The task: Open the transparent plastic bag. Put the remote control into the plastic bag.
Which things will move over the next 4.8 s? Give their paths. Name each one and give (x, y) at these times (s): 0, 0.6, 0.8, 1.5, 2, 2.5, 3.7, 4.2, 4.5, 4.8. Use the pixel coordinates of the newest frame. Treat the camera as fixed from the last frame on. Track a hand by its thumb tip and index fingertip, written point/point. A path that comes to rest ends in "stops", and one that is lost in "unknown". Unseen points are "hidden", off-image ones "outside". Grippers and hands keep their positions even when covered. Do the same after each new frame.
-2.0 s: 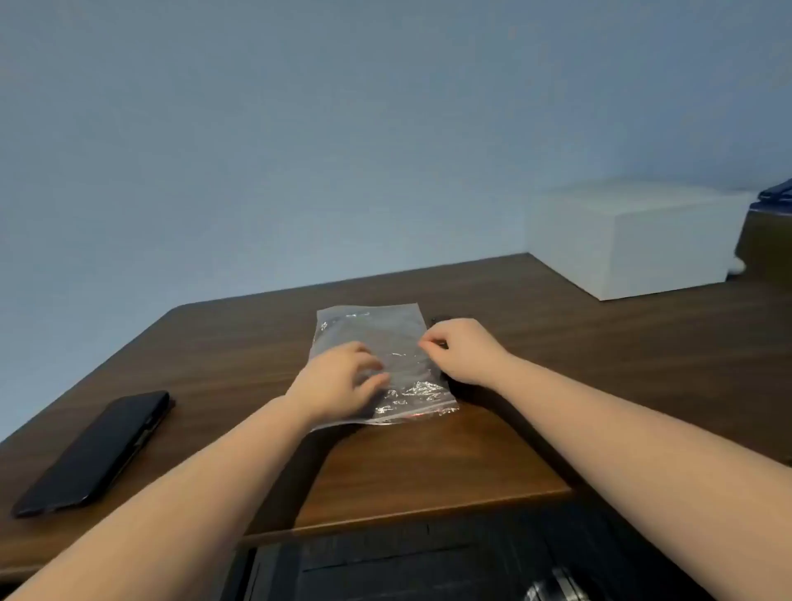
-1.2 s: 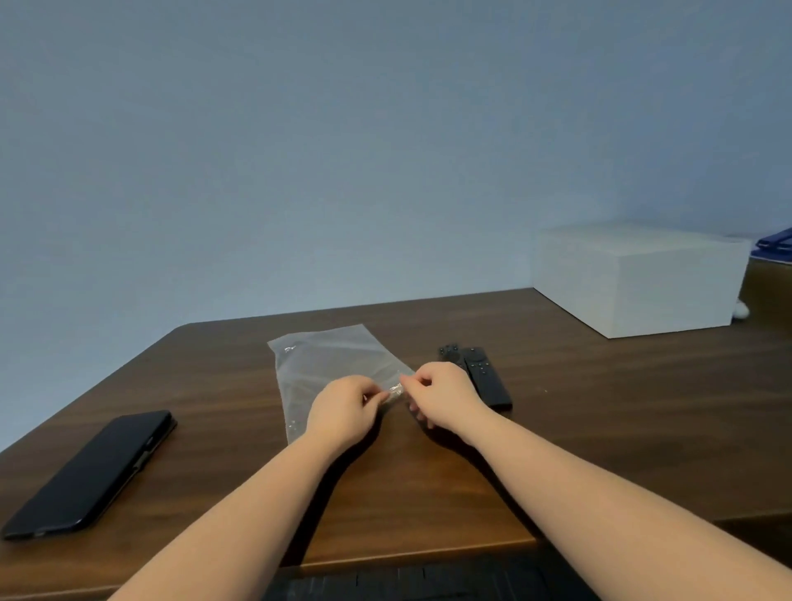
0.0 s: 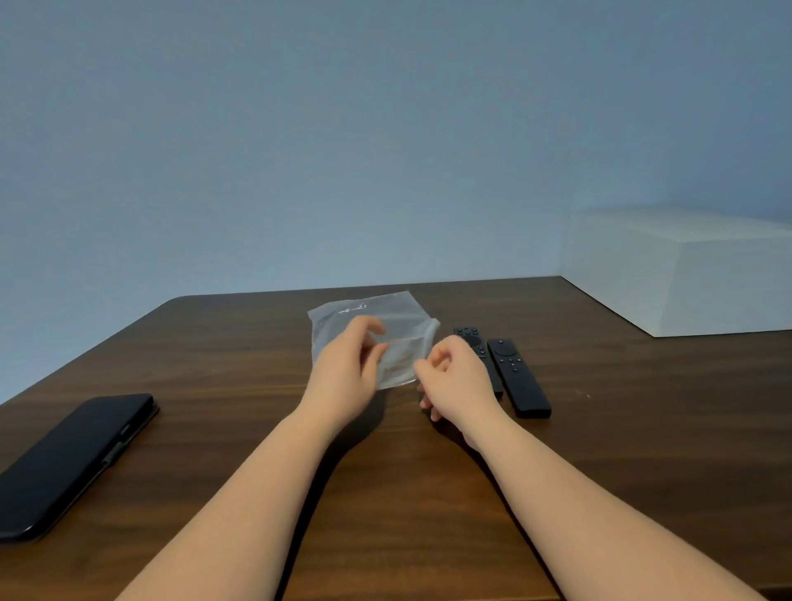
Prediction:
transparent plastic zip bag: (377, 340) (398, 339) (392, 336) (396, 344) (385, 336) (383, 327) (387, 331) stops
black remote control: (479, 356) (479, 356) (479, 356) (471, 355) (439, 285) (418, 345) (368, 332) (362, 322) stops
slim black remote control: (519, 377) (519, 377) (519, 377) (519, 377) (519, 377) (519, 377) (519, 377) (519, 377) (523, 362) (517, 328)
left hand: (381, 341)/(385, 333) (342, 358)/(358, 303) (325, 335)/(336, 313) (347, 352)/(367, 315) (356, 381)/(370, 330) (361, 361)/(377, 313) (373, 370)/(405, 327) (391, 363)/(401, 327) (371, 368)/(394, 325) (369, 363)/(391, 323)
right hand: (420, 364)/(426, 364) (432, 370)/(438, 313) (443, 370)/(440, 332) (475, 376)/(474, 359) (465, 311)/(462, 296) (418, 351)/(414, 343) (404, 370)/(397, 357) (450, 347)/(441, 343) (503, 377)/(528, 347) (521, 344)/(527, 314)

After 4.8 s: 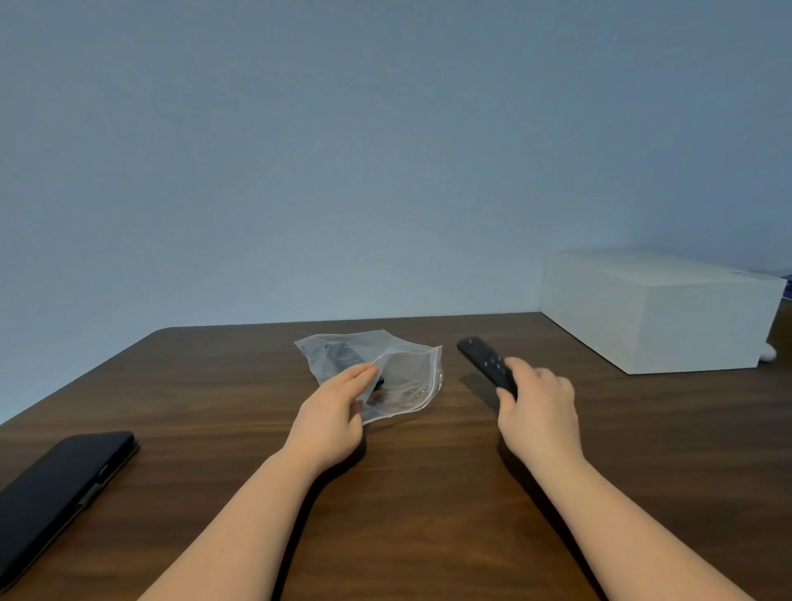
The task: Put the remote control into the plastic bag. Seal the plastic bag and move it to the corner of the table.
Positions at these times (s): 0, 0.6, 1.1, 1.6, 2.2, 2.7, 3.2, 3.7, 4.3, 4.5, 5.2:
slim black remote control: (495, 372) (422, 386) (399, 380) (396, 382) (376, 364) (378, 360) (386, 357) (378, 357) (377, 361) (375, 361) (370, 363)
left hand: (356, 400)/(378, 361) (360, 401)/(385, 353) (358, 401)/(382, 354) (356, 399)/(381, 355) (354, 398)/(385, 356) (385, 410)/(394, 367) (363, 388)/(365, 367) (372, 395)/(376, 390) (369, 398)/(381, 395) (376, 400)/(384, 394) (366, 390)/(375, 389)
right hand: (502, 383)/(507, 354) (419, 395)/(425, 385) (399, 385)/(418, 394) (406, 390)/(414, 397) (405, 396)/(403, 402) (402, 400)/(391, 377) (426, 381)/(402, 326) (391, 387)/(384, 393) (374, 394)/(367, 392) stops

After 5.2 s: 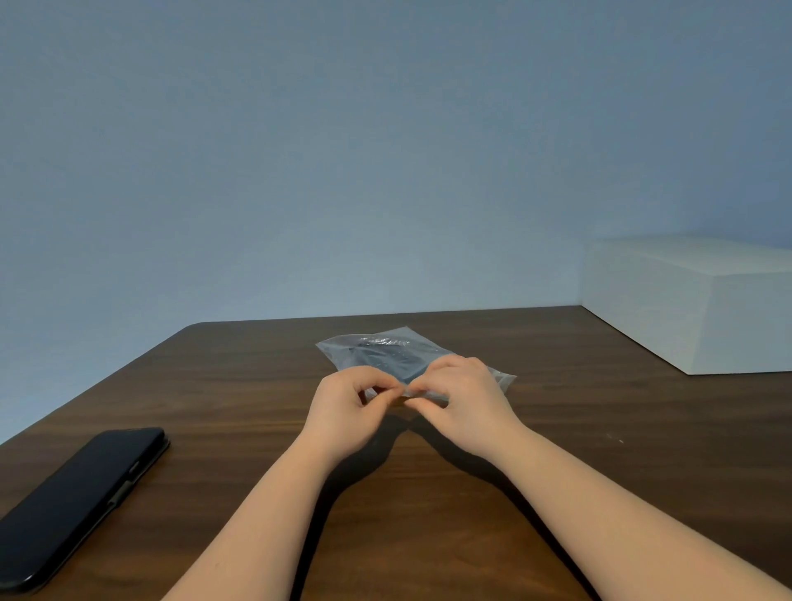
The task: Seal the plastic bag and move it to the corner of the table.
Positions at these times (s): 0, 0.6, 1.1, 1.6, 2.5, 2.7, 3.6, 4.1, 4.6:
transparent plastic zip bag: (402, 363) (403, 364) (395, 366) (396, 365) (418, 395) (412, 393) (569, 346) (586, 340) (586, 342)
black remote control: (370, 361) (370, 361) (367, 362) (366, 360) (387, 377) (390, 376) (547, 335) (564, 331) (572, 332)
slim black remote control: (402, 362) (403, 363) (399, 367) (397, 364) (417, 372) (417, 372) (571, 336) (591, 330) (596, 332)
left hand: (397, 390)/(406, 389) (399, 396)/(409, 396) (391, 384)/(396, 389) (383, 390)/(391, 391) (384, 369)/(386, 421) (396, 390)/(377, 378) (548, 357)/(536, 340) (566, 350)/(551, 339) (540, 362)/(520, 368)
right hand: (404, 392)/(398, 386) (403, 391)/(393, 386) (413, 390)/(411, 391) (420, 388)/(413, 389) (542, 389)/(512, 371) (488, 393)/(489, 370) (661, 366)/(642, 360) (666, 357)/(649, 353) (641, 362)/(636, 366)

